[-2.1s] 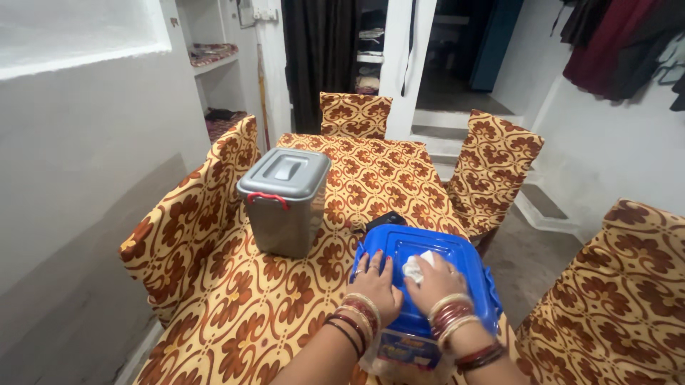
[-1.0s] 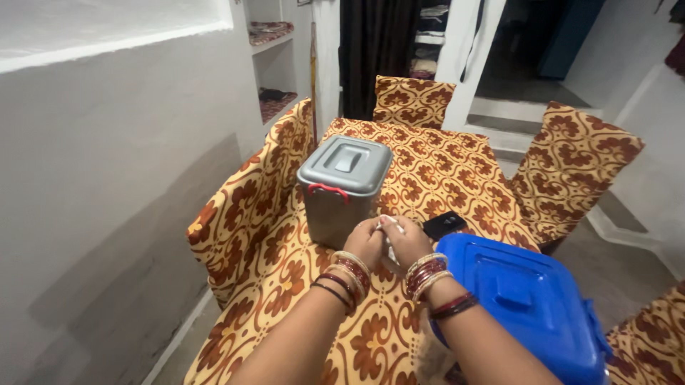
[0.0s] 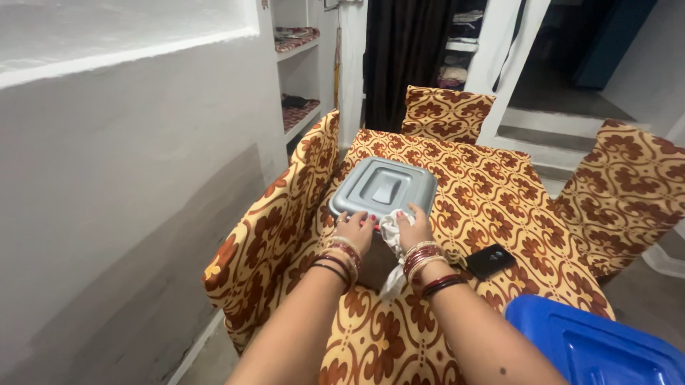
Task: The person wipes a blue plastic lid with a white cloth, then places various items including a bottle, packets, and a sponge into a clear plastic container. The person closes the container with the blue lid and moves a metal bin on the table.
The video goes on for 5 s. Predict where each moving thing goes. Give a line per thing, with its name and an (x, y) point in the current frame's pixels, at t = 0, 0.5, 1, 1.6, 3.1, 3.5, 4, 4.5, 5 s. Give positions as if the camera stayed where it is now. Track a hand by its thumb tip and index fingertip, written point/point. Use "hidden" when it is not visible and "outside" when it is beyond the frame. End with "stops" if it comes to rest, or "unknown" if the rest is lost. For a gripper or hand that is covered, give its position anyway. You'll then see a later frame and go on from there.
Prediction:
clear container with blue lid: (594, 353) (594, 353) (594, 353) (594, 353) (594, 353) (594, 353) outside outside (502, 315)
grey bin with red handles: (377, 248) (379, 250) (377, 255) (357, 321) outside outside outside stops
grey bin lid: (383, 189) (385, 192) (380, 203) (364, 269) (351, 371) (354, 380) outside stops
white cloth: (393, 241) (397, 241) (396, 264) (350, 381) outside outside outside outside (544, 357)
left hand: (372, 218)/(365, 212) (367, 222)/(342, 216) (367, 241)/(320, 238) (311, 294)/(277, 274) (308, 359)/(277, 297) (375, 361)/(353, 321) outside/(541, 377) outside/(497, 321) (498, 331)/(452, 256)
right hand: (400, 213)/(411, 205) (398, 216)/(428, 218) (401, 239)/(427, 234) (349, 343)/(403, 335) (411, 355)/(454, 329) (450, 368)/(453, 349) outside/(614, 381) outside (596, 338)/(589, 341)

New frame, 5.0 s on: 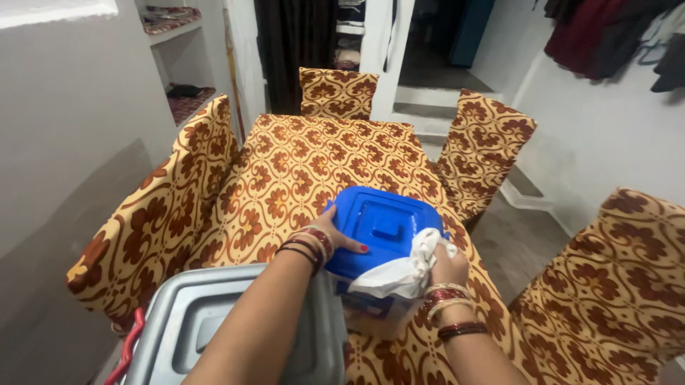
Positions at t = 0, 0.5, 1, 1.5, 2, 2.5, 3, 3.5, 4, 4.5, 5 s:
clear container with blue lid: (382, 248) (304, 213) (294, 219) stops
grey bin with red handles: (230, 369) (230, 369) (261, 375) outside outside outside outside outside outside stops
grey bin lid: (236, 329) (236, 329) (250, 323) (238, 330) (244, 331) (326, 331) (382, 343) (380, 344) (370, 343) stops
white cloth: (408, 269) (338, 232) (352, 300) (352, 333) (356, 339) (440, 339) (470, 337) (451, 299) (462, 357) stops
left hand: (364, 254)/(330, 205) (286, 222)/(250, 193) (258, 263)/(231, 232) (204, 295)/(158, 275) (168, 283)/(155, 289) (249, 278)/(223, 277) (299, 288)/(286, 285) (293, 289)/(290, 280) (284, 293)/(280, 295) (279, 298)/(275, 307) (292, 301)/(273, 306)
right hand: (438, 244)/(437, 248) (357, 205)/(355, 200) (337, 261)/(322, 261) (311, 285)/(321, 298) (316, 290)/(326, 297) (388, 291)/(405, 303) (441, 307)/(452, 313) (447, 307)/(451, 293) (375, 346)/(366, 316) stops

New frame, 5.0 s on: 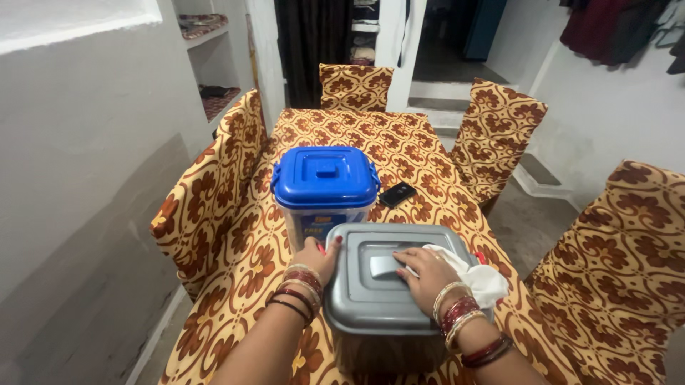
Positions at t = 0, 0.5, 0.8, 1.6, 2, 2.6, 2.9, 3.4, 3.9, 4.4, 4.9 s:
grey bin lid: (397, 274) (397, 274) (397, 274) (403, 272) (408, 262) (400, 197) (388, 200) (321, 227) (238, 264) (210, 322) (216, 359)
white cloth: (476, 278) (478, 278) (478, 276) (457, 271) (467, 263) (506, 212) (479, 236) (419, 224) (302, 279) (294, 322) (286, 349)
left hand: (333, 240)/(316, 249) (313, 251)/(313, 253) (309, 251)/(318, 256) (329, 270)/(324, 273) (360, 248)/(328, 260) (283, 189)/(315, 188) (269, 203)/(283, 194) (229, 260)/(214, 230) (158, 299)/(147, 270) (145, 382)/(133, 350) outside/(163, 376)
right hand: (399, 269)/(396, 254) (402, 269)/(397, 255) (403, 269)/(398, 255) (452, 258)/(455, 258) (461, 244)/(460, 254) (511, 193)/(507, 177) (487, 202)/(492, 190) (433, 192)/(427, 182) (314, 246)/(299, 235) (235, 324)/(231, 317) (220, 359)/(217, 355)

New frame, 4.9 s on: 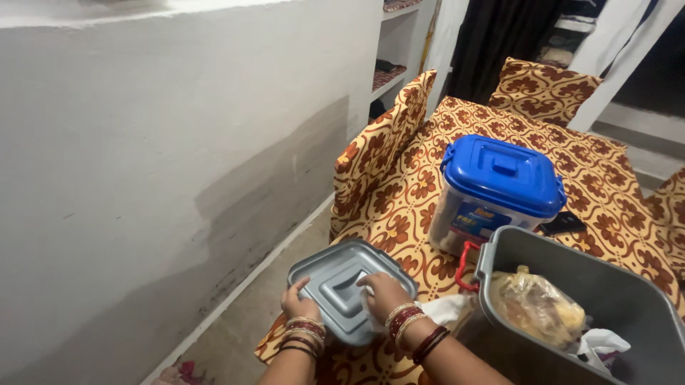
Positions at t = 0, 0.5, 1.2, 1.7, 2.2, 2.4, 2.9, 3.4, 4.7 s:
white cloth: (437, 311) (376, 319) (470, 327) stops
clear bag of yellow food: (535, 307) (535, 307) (535, 307) (535, 307) (549, 322) (550, 317) (590, 288) outside outside
left hand: (305, 304)/(309, 280) (353, 290)/(353, 279) (473, 253)/(477, 240) (550, 279)/(544, 259) (520, 303)/(513, 290) (521, 300)/(519, 282) (581, 250)/(576, 243) outside outside
right hand: (362, 290)/(358, 286) (365, 290)/(364, 285) (488, 255)/(482, 241) (562, 278)/(554, 262) (546, 307)/(548, 290) (560, 295)/(553, 283) (613, 270)/(606, 263) outside outside

